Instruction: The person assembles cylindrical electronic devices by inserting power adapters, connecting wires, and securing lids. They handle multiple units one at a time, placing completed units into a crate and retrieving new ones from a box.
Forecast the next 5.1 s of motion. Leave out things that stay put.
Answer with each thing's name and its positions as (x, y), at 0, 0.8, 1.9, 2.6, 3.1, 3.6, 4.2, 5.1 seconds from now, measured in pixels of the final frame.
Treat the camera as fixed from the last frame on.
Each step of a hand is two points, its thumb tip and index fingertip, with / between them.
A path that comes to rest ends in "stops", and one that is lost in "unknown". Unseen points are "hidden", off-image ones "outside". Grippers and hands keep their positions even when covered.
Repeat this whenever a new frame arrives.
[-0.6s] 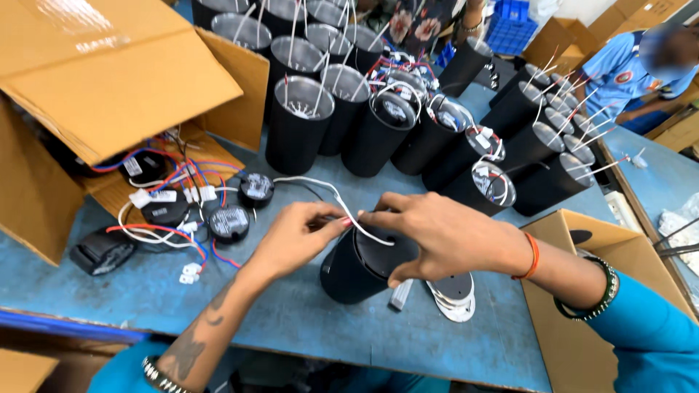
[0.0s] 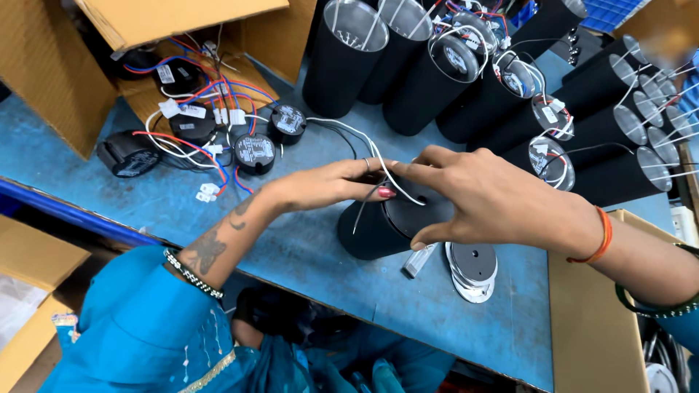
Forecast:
black cylindrical housing with lid and wires: (391, 218) (383, 220) (382, 210) (381, 210) (382, 205) (382, 205) (381, 206) (374, 212)
left hand: (388, 196)/(407, 174) (383, 202)/(398, 170) (375, 196)/(380, 161) (376, 193)/(384, 159) (258, 33)/(260, 6) unknown
right hand: (415, 249)/(387, 159) (409, 248)/(381, 164) (407, 237)/(384, 162) (407, 236)/(384, 156) (409, 235)/(390, 152) (406, 238)/(385, 152) (406, 239)/(381, 151) (429, 235)/(380, 157)

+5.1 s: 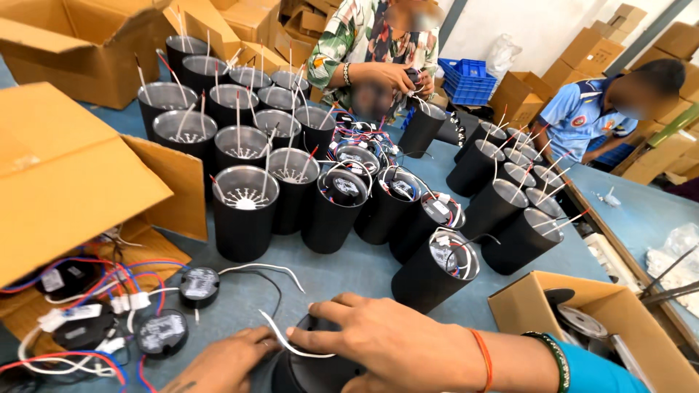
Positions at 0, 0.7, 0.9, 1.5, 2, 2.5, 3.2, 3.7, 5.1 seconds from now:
black cylindrical housing with lid and wires: (313, 366) (287, 383) (286, 386) (288, 384) (293, 375) (299, 373) (309, 373) (313, 371) (310, 378)
left hand: (244, 373)/(286, 340) (242, 317)/(254, 284) (209, 265)/(204, 229) (182, 269)/(231, 273) (264, 301)/(274, 289) (259, 306)/(266, 275) (271, 377)/(279, 344) (284, 365)/(284, 339) (277, 360)/(292, 326)
right hand: outside/(289, 333) outside/(271, 337) outside/(270, 337) outside/(275, 337) outside/(271, 331) outside/(271, 333) outside/(271, 338) outside/(276, 337) outside/(291, 327)

